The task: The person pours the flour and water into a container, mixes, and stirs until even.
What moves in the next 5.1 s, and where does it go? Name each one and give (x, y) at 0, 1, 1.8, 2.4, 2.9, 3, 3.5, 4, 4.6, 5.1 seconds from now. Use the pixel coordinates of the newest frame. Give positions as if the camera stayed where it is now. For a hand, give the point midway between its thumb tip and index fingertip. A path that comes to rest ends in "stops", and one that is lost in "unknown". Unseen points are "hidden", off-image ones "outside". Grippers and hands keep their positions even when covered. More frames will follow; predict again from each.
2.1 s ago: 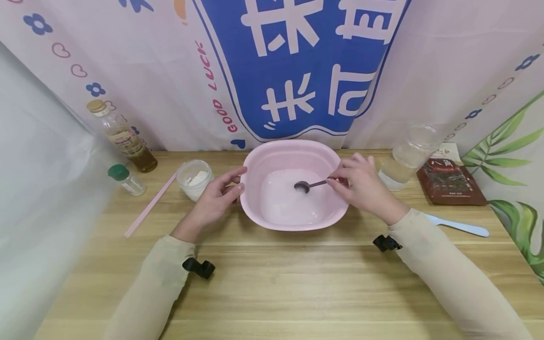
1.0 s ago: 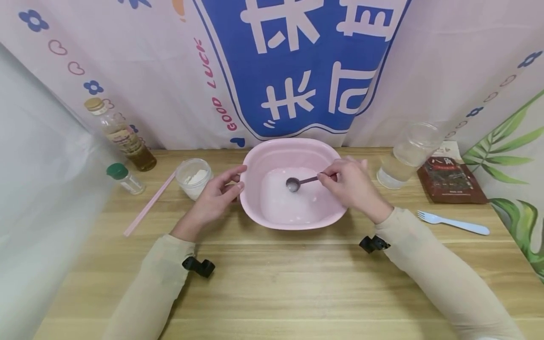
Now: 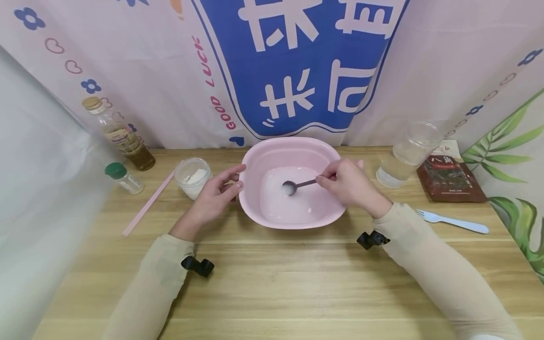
dark brown measuring spoon: (302, 184) (308, 188) (312, 186) (307, 187) (309, 180) (304, 181) (315, 176) (299, 183) (301, 186) (310, 180)
right hand: (312, 182) (321, 184) (324, 186) (321, 187) (319, 182) (314, 181) (324, 170) (312, 176) (316, 178) (324, 174)

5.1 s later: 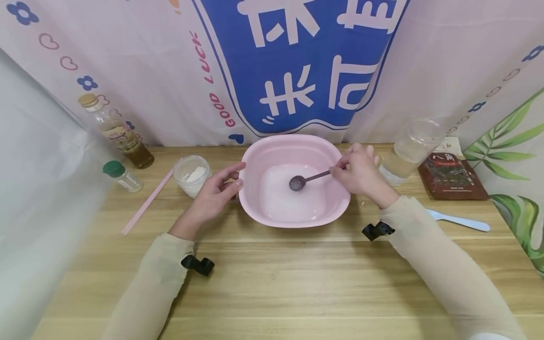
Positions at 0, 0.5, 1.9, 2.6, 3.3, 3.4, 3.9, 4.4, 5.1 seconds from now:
dark brown measuring spoon: (310, 178) (299, 178) (298, 185) (302, 184) (295, 187) (290, 186) (300, 188) (305, 173) (296, 181)
right hand: (325, 172) (314, 171) (312, 177) (317, 176) (309, 178) (305, 177) (314, 178) (319, 169) (311, 176)

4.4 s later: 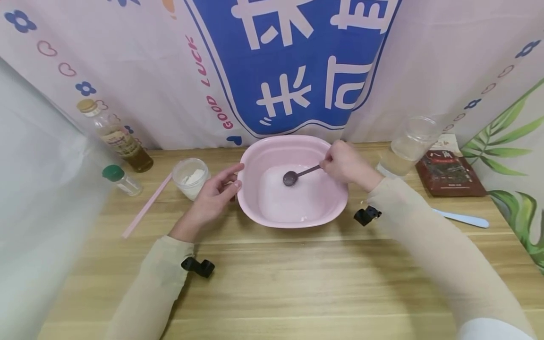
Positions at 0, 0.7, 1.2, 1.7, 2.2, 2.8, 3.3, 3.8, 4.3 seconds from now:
dark brown measuring spoon: (303, 173) (294, 181) (313, 173) (314, 169) (318, 168) (322, 168) (321, 167) (320, 177) (302, 176)
right hand: (316, 169) (309, 176) (323, 168) (327, 166) (328, 167) (327, 168) (329, 169) (328, 177) (315, 177)

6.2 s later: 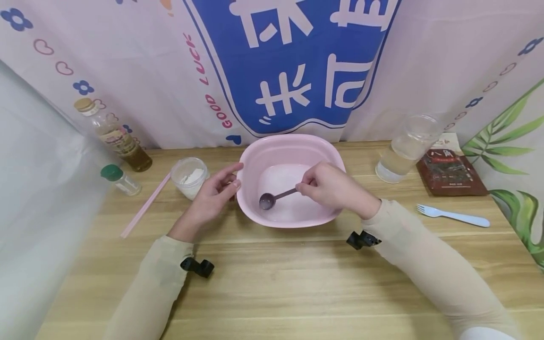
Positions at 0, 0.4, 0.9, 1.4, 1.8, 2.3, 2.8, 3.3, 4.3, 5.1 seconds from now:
dark brown measuring spoon: (280, 195) (279, 197) (293, 189) (308, 181) (303, 182) (296, 175) (307, 179) (296, 177) (292, 179) (309, 175)
right hand: (294, 192) (292, 194) (305, 186) (319, 179) (314, 181) (310, 175) (319, 178) (307, 175) (302, 178) (321, 172)

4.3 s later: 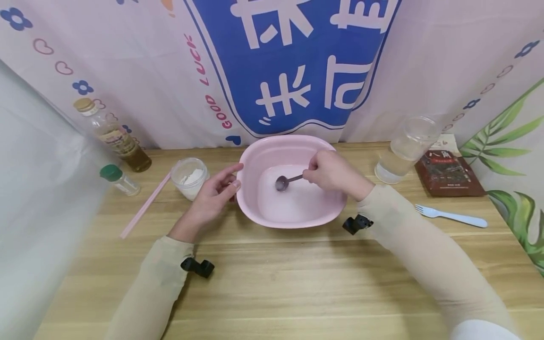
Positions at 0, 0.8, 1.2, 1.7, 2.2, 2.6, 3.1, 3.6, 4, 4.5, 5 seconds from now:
dark brown measuring spoon: (292, 179) (309, 175) (306, 186) (310, 185) (315, 181) (301, 184) (309, 176) (308, 177) (312, 170) (313, 179) (306, 173)
right hand: (302, 178) (321, 173) (319, 180) (321, 179) (326, 175) (314, 177) (323, 171) (321, 173) (327, 167) (326, 175) (312, 168)

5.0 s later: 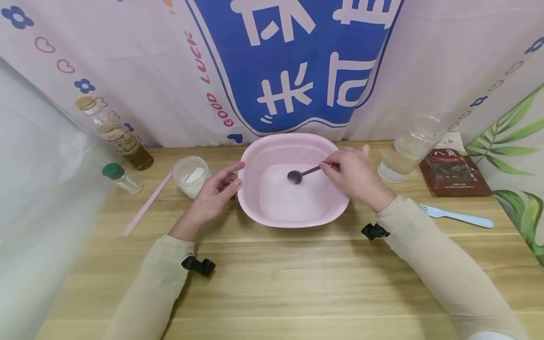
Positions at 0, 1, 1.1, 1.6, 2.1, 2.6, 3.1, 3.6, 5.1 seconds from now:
dark brown measuring spoon: (308, 172) (307, 171) (311, 172) (297, 186) (318, 170) (294, 186) (322, 186) (296, 179) (295, 193)
right hand: (314, 167) (312, 170) (316, 171) (305, 184) (319, 172) (302, 190) (329, 184) (298, 184) (302, 190)

